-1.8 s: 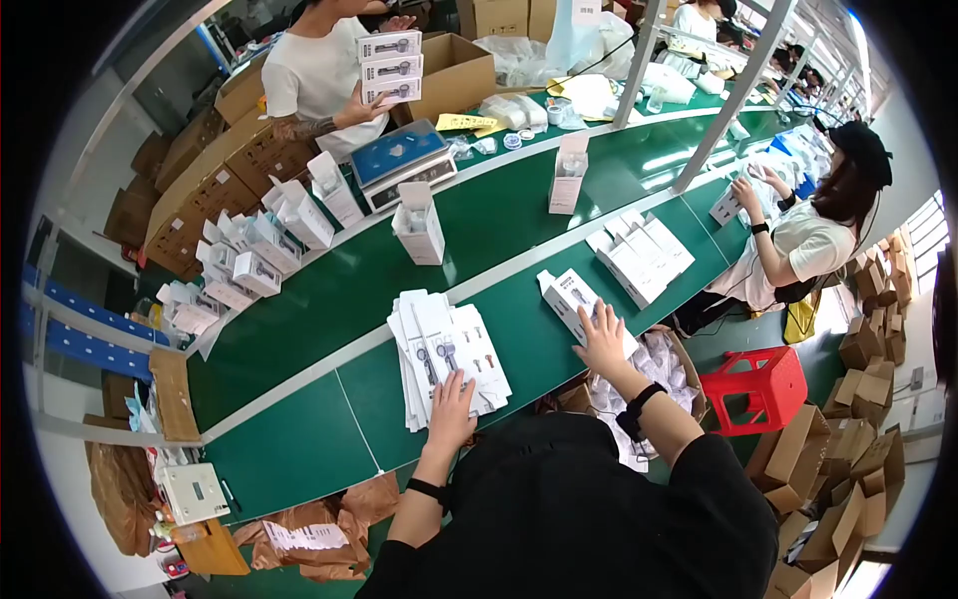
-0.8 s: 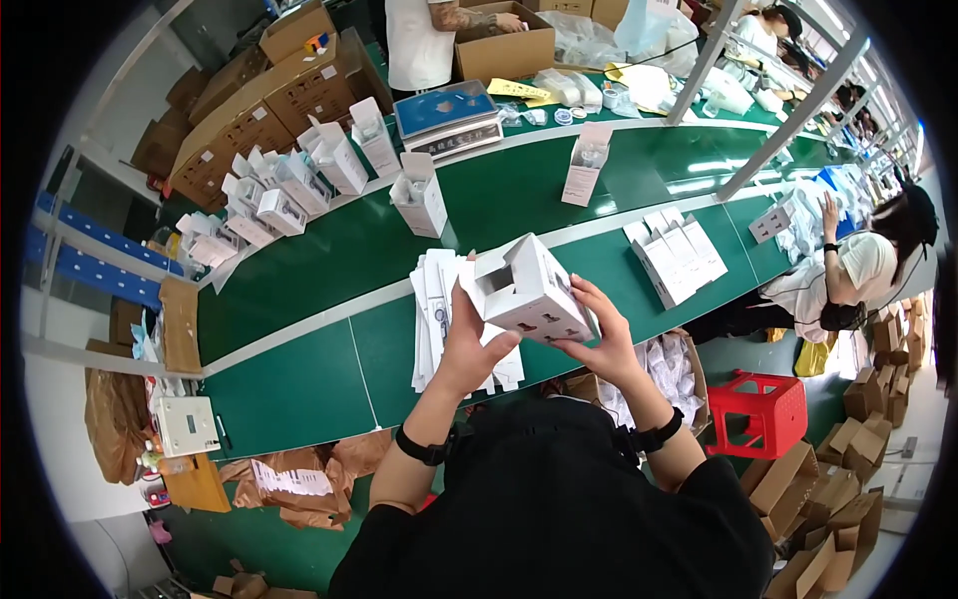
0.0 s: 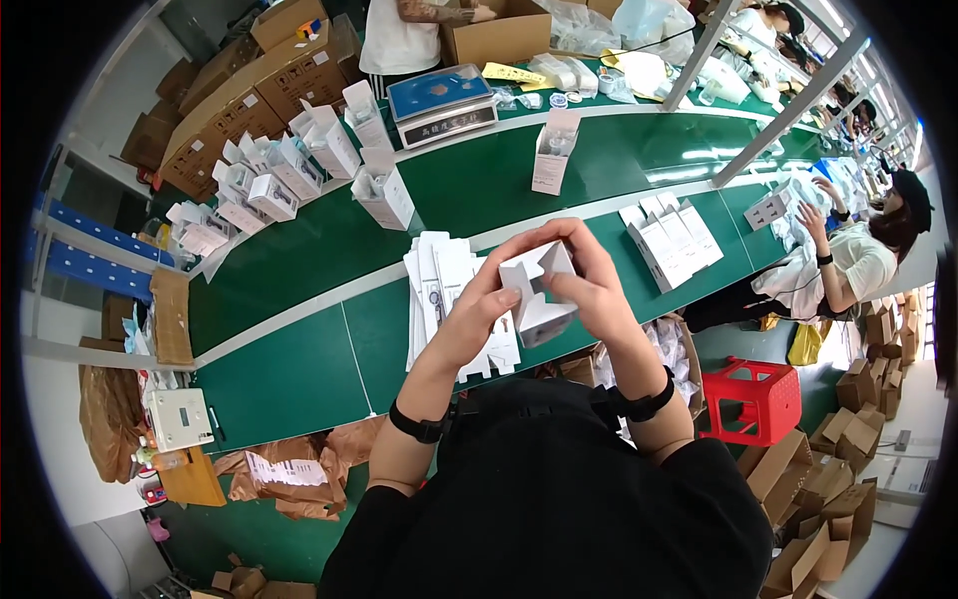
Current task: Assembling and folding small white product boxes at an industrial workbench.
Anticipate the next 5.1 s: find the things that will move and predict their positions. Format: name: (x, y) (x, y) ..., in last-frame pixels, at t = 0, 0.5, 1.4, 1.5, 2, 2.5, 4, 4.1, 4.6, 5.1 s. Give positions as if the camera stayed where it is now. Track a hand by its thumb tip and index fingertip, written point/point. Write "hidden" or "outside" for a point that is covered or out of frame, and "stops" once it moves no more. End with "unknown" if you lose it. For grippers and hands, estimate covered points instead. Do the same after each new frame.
white product box: (539, 291) (512, 288) (530, 283) (531, 285) (536, 287) (533, 288) (706, 238) stops
white product box: hidden hidden hidden hidden hidden hidden (522, 319) (514, 301) (491, 329) (520, 295)
left hand: (514, 292)/(527, 236) (504, 288)/(499, 223) (511, 296)/(498, 261) (513, 297)/(503, 263) (533, 308)/(511, 264) (547, 335)/(506, 244) (495, 329)/(503, 316) (488, 326)/(494, 319) (484, 351)/(459, 273) (508, 281)/(508, 254)
right hand: (544, 288)/(531, 244) (521, 294)/(523, 245) (547, 282)/(531, 239) (545, 289)/(530, 244) (552, 291)/(544, 252) (555, 280)/(547, 253) (509, 358)/(526, 273) (501, 358)/(504, 278) (496, 363)/(498, 274) (535, 286)/(527, 257)

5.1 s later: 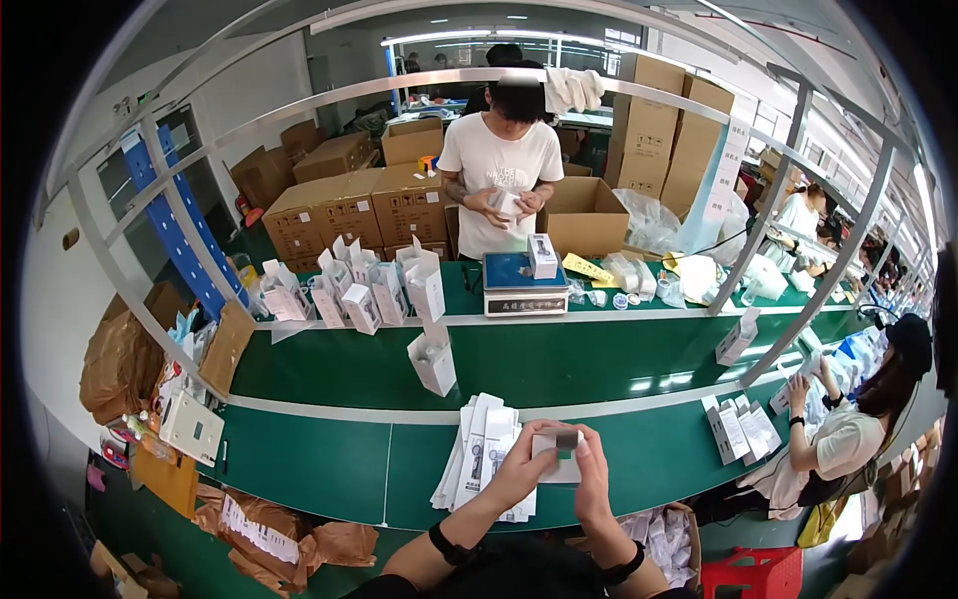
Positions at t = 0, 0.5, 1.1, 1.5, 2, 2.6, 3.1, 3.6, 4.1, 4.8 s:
white product box: (558, 455) (565, 467) (570, 466) (578, 464) (606, 458) (638, 457) (628, 470) (610, 478) (615, 472) (620, 474)
left hand: (552, 443)/(556, 423) (557, 468)/(571, 440) (558, 465)/(567, 446) (573, 478)/(572, 444) (602, 490)/(609, 428) (637, 492)/(620, 426) (624, 492)/(619, 434) (623, 501)/(622, 449) (625, 494)/(628, 443) (619, 500)/(626, 451)
right hand: (573, 449)/(571, 427) (588, 452)/(572, 432) (580, 460)/(575, 435) (586, 467)/(586, 441) (618, 462)/(615, 434) (654, 460)/(650, 427) (634, 469)/(637, 446) (644, 472)/(634, 463) (644, 464)/(637, 460) (644, 462)/(633, 470)

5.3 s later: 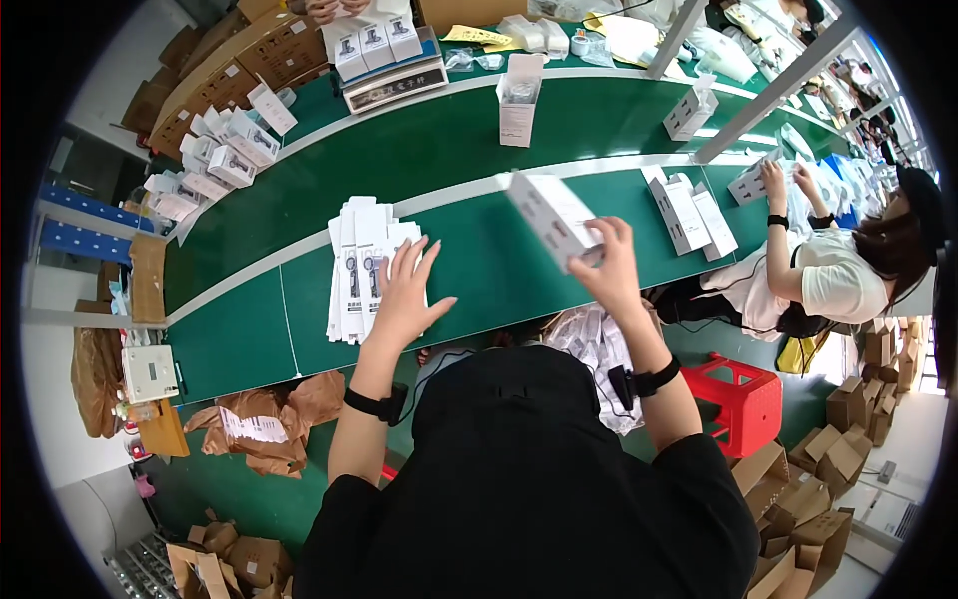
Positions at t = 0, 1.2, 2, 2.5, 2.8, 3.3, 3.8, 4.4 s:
white product box: (555, 220) (682, 231) stops
white product box: hidden (390, 263) (309, 285) (357, 313) (406, 306) (535, 225) (633, 218) (633, 218)
white product box: hidden hidden hidden hidden hidden hidden (358, 277) (395, 307)
left hand: (448, 307)/(436, 250) (412, 299)/(416, 268) (353, 251)/(370, 224) (403, 288)/(408, 275) (444, 297)/(451, 262) (436, 327)/(428, 274) (400, 322)/(392, 292) (364, 298)/(375, 273)
right hand: (577, 257)/(593, 225) (451, 297)/(410, 221) (370, 245)/(377, 216) (418, 284)/(416, 248) (456, 284)/(454, 244) (567, 263)/(594, 224) (527, 285)/(533, 250) (408, 354)/(373, 271)

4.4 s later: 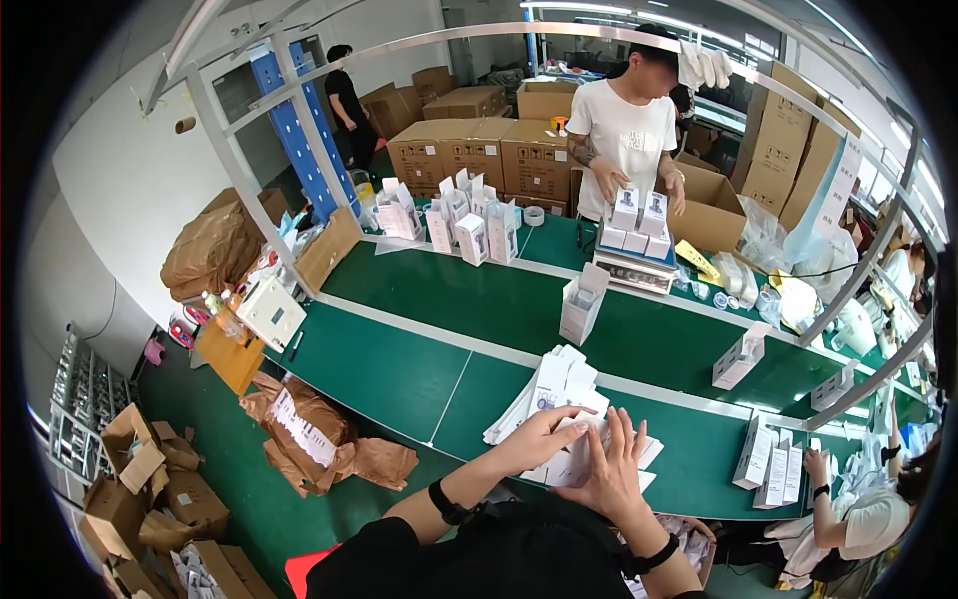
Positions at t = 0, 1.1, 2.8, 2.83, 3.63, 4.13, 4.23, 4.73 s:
white product box: (596, 449) (625, 424) (744, 452) stops
white product box: hidden hidden (564, 409) (573, 408) (599, 415) (672, 425) (662, 429) (640, 448)
left hand: (581, 431)/(590, 417) (627, 429)/(636, 396) (534, 461)/(549, 440) (538, 458)/(553, 438) (573, 444)/(588, 435) (614, 446)/(627, 434) (609, 441)/(619, 427) (598, 435)/(604, 380)
right hand: (562, 487)/(597, 416) (646, 424)/(655, 392) (696, 480)/(718, 463) (683, 478)/(704, 459) (609, 461)/(638, 418) (612, 455)/(667, 399) (606, 460)/(654, 403) (611, 458)/(640, 402)

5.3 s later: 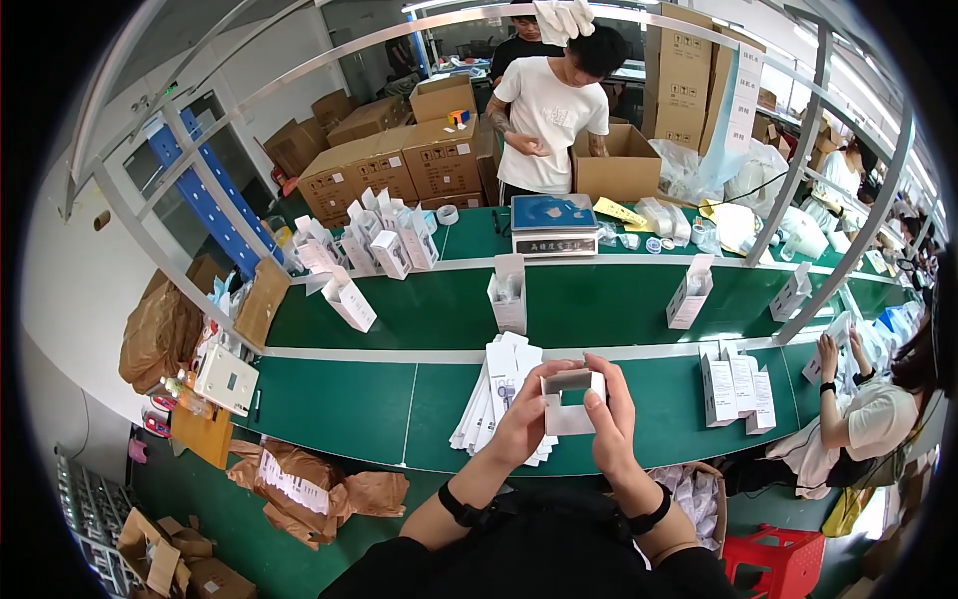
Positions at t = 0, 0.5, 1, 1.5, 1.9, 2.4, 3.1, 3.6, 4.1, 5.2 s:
white product box: (572, 403) (579, 415) (591, 417) (591, 381) (706, 395) (737, 380) stops
white product box: hidden hidden hidden hidden (518, 406) (525, 403) (596, 398) (562, 413) (593, 399) (610, 408)
left hand: (551, 399)/(566, 362) (566, 404)/(573, 376) (579, 419)/(582, 406) (563, 447)/(569, 409) (497, 473)/(503, 433) (508, 456)/(516, 439) (540, 401)/(536, 379) (547, 411)/(543, 374) (578, 405)/(571, 357) (605, 407)/(608, 391)
right hand: (585, 394)/(588, 359) (586, 403)/(580, 374) (589, 413)/(589, 379) (596, 434)/(615, 392) (686, 432)/(719, 416) (588, 457)/(594, 441) (554, 431)/(599, 359) (572, 448)/(586, 385) (603, 403)/(608, 366) (628, 408)/(623, 374)

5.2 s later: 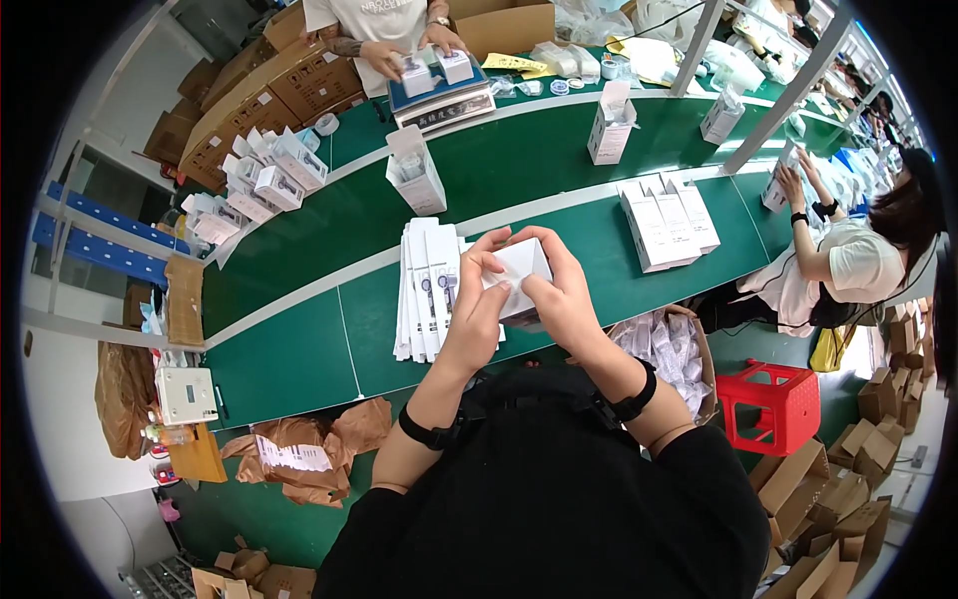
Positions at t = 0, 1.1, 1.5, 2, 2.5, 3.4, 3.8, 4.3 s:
white product box: (518, 280) (655, 242) stops
white product box: hidden (472, 294) (482, 275) (534, 265) (511, 290) (547, 271) stops
left hand: (502, 286)/(500, 267) (466, 355)/(472, 326) (468, 329)/(478, 305) (505, 315)/(502, 293) (485, 296)/(461, 253) (542, 266)/(539, 231) (540, 278)/(547, 249) (551, 291)/(535, 241)
right hand: (529, 281)/(515, 241) (628, 273)/(646, 249) (531, 298)/(532, 274) (510, 324)/(524, 228) (512, 334)/(526, 244) (565, 262)/(555, 227) (565, 263)/(549, 234) (571, 273)/(555, 231)

